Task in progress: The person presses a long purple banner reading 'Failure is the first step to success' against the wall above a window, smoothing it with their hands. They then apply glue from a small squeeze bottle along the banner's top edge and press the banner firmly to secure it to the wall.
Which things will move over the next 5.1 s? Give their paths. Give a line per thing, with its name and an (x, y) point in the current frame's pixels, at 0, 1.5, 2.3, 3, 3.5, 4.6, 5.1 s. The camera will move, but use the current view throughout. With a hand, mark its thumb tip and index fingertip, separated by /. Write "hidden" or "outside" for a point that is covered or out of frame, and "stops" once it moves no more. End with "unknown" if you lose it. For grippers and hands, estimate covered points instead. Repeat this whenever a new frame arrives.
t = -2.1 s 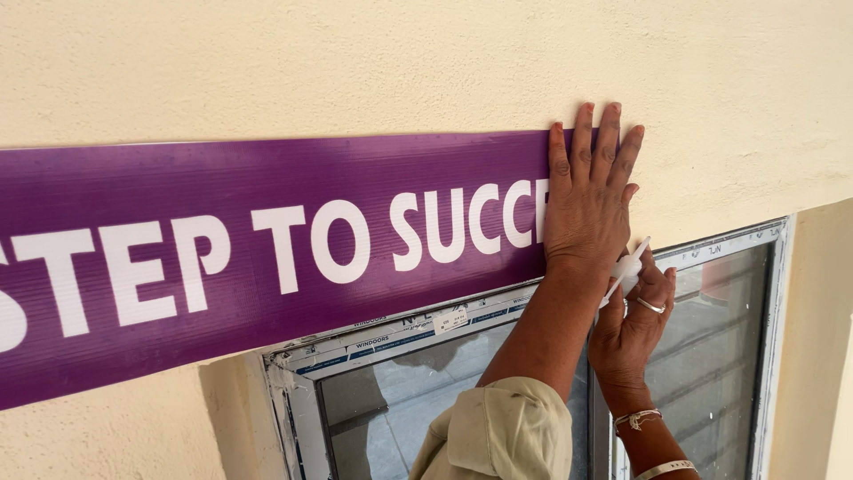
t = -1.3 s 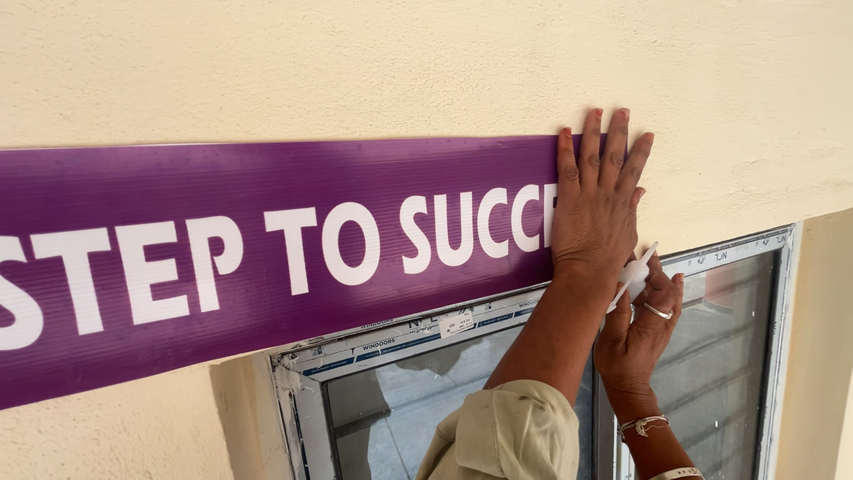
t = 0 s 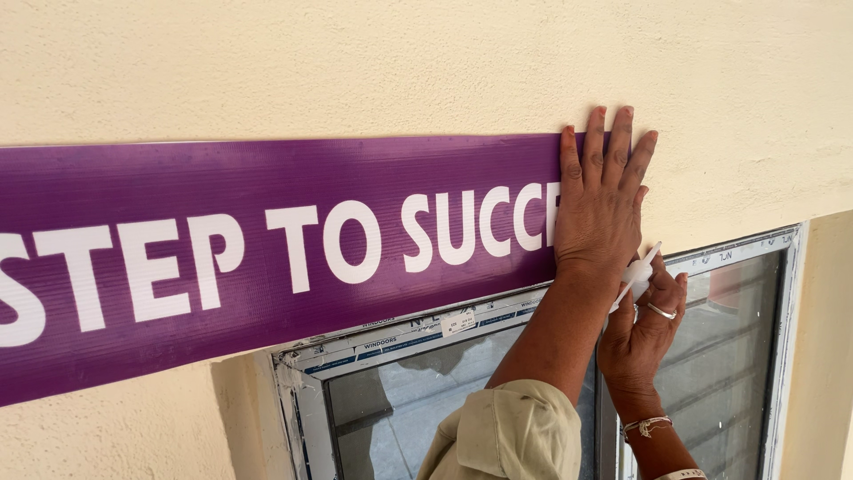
long purple banner: (315, 251) (314, 250) (315, 249) (295, 254) (297, 252) (206, 260) (111, 265)
small white glue bottle: (640, 272) (638, 271) (640, 271) (668, 267) (679, 265) (686, 240) (621, 200)
right hand: (623, 268)/(641, 242) (623, 269)/(639, 245) (626, 270)/(645, 244) (659, 256)/(661, 236) (668, 257)/(670, 237) (675, 228)/(696, 202) (617, 206)/(618, 195)

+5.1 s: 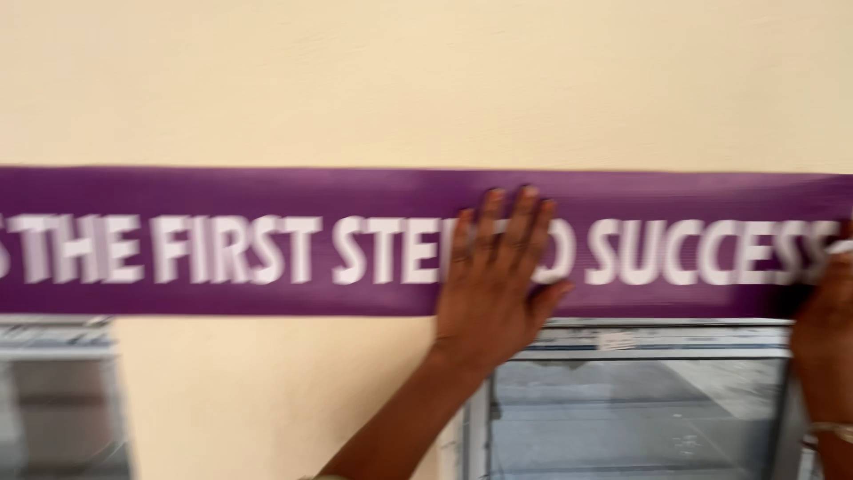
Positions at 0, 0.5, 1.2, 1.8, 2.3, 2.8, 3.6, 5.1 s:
long purple banner: (407, 244) (245, 249) (286, 243) (283, 246) (282, 243) (281, 245) (296, 241) (375, 244)
small white glue bottle: (841, 248) (694, 241) (523, 144) (469, 149) (503, 145) (562, 141) (583, 140) (645, 162)
left hand: (572, 283)/(547, 203) (375, 253)/(342, 186) (381, 214)/(386, 167) (376, 216)/(382, 189) (379, 210)/(381, 176) (378, 205)/(380, 170) (431, 233)/(441, 178) (493, 203)/(489, 159)
right hand: (835, 254)/(837, 243) (675, 230)/(672, 217) (510, 134)/(517, 150) (449, 129)/(465, 153) (481, 129)/(495, 150) (544, 127)/(557, 145) (565, 118)/(578, 138) (631, 159)/(644, 162)

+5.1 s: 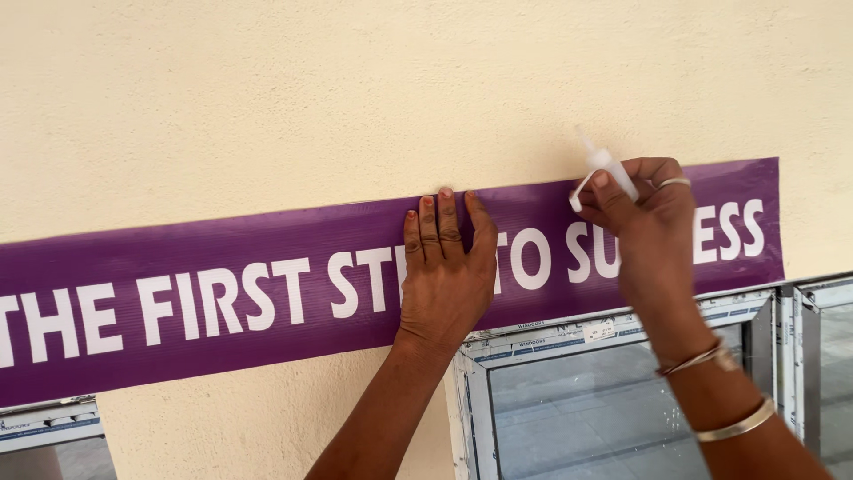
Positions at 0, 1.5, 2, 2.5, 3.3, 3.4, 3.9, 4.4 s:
long purple banner: (380, 277) (367, 276) (332, 283) stops
small white glue bottle: (610, 173) (532, 220) (522, 221) (519, 225) stops
left hand: (485, 224)/(475, 186) (515, 250)/(483, 188) (496, 255)/(448, 194) (494, 257)/(433, 196) (502, 255)/(452, 187) stops
right hand: (599, 172)/(610, 173) (520, 223)/(538, 195) (510, 222)/(529, 203) (507, 219)/(527, 203) (499, 216)/(519, 204) (499, 216)/(521, 201) (496, 217)/(522, 201) (505, 217)/(527, 202)

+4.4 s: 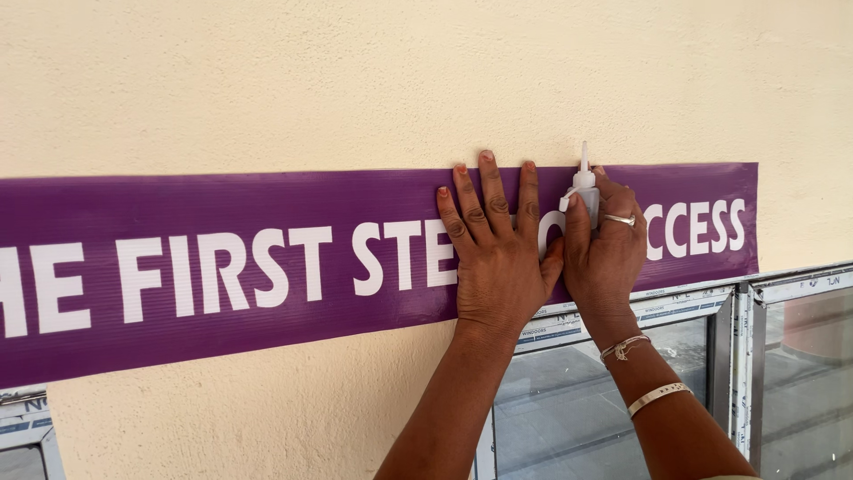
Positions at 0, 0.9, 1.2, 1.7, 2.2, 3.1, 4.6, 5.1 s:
left hand: (572, 222)/(528, 150) (573, 223)/(526, 149) (573, 223)/(526, 149) (576, 222)/(530, 149) (576, 222)/(539, 148) (574, 223)/(530, 151) (571, 220)/(509, 149) (569, 220)/(513, 149)

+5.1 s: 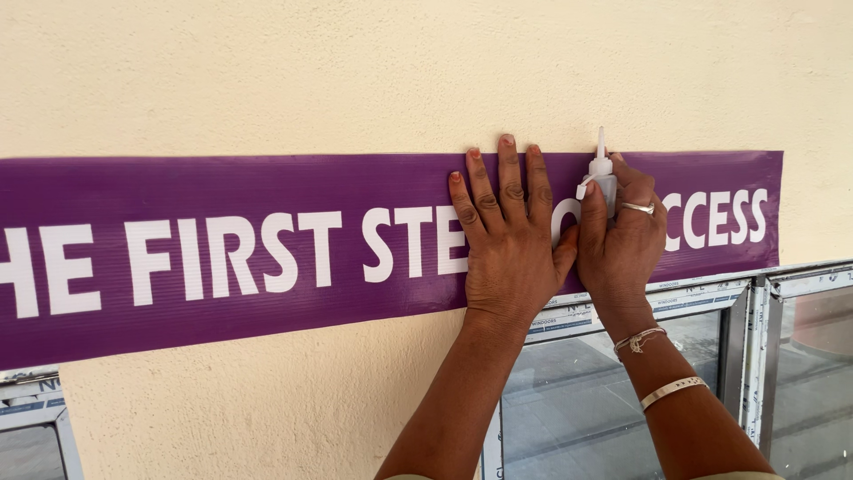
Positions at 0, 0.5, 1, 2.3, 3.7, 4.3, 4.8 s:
long purple banner: (389, 237) (395, 236) (392, 237) (381, 238) (352, 239) (348, 237) (337, 232)
small white glue bottle: (601, 183) (600, 182) (601, 182) (607, 177) (575, 49) (583, 40) (562, 41)
left hand: (589, 206)/(532, 131) (590, 211)/(541, 133) (589, 209)/(535, 133) (588, 207)/(557, 129) (579, 209)/(529, 131) (587, 210)/(533, 135) (542, 215)/(529, 135)
right hand: (590, 176)/(607, 167) (590, 175)/(607, 164) (589, 178)/(607, 166) (598, 167)/(609, 165) (571, 45)/(586, 19) (580, 55)/(594, 35) (552, 46)/(570, 26)

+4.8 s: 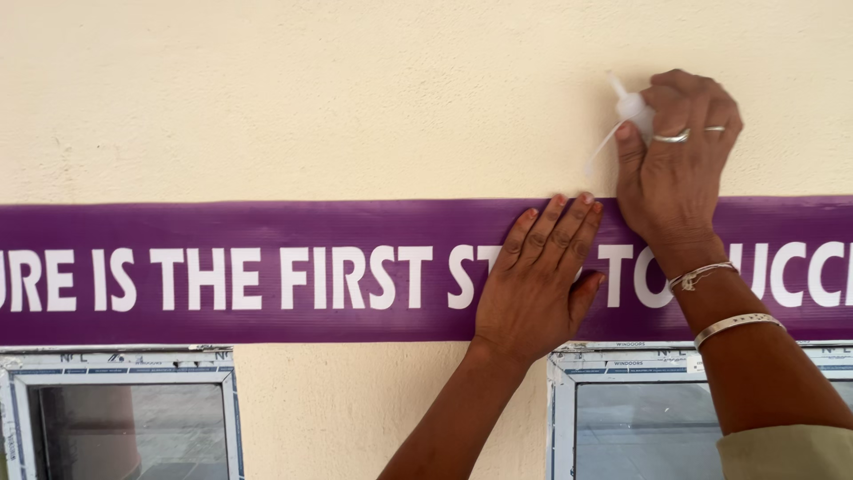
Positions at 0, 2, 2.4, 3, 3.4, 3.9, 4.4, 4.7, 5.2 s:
long purple banner: (426, 272) (226, 279) (136, 282) (37, 284) outside outside outside (12, 289) (56, 286)
small white glue bottle: (637, 113) hidden hidden outside outside outside outside (7, 175) (67, 174)
left hand: (608, 271)/(598, 199) (82, 243)/(55, 200) (25, 255)/(33, 217) outside outside outside outside outside outside

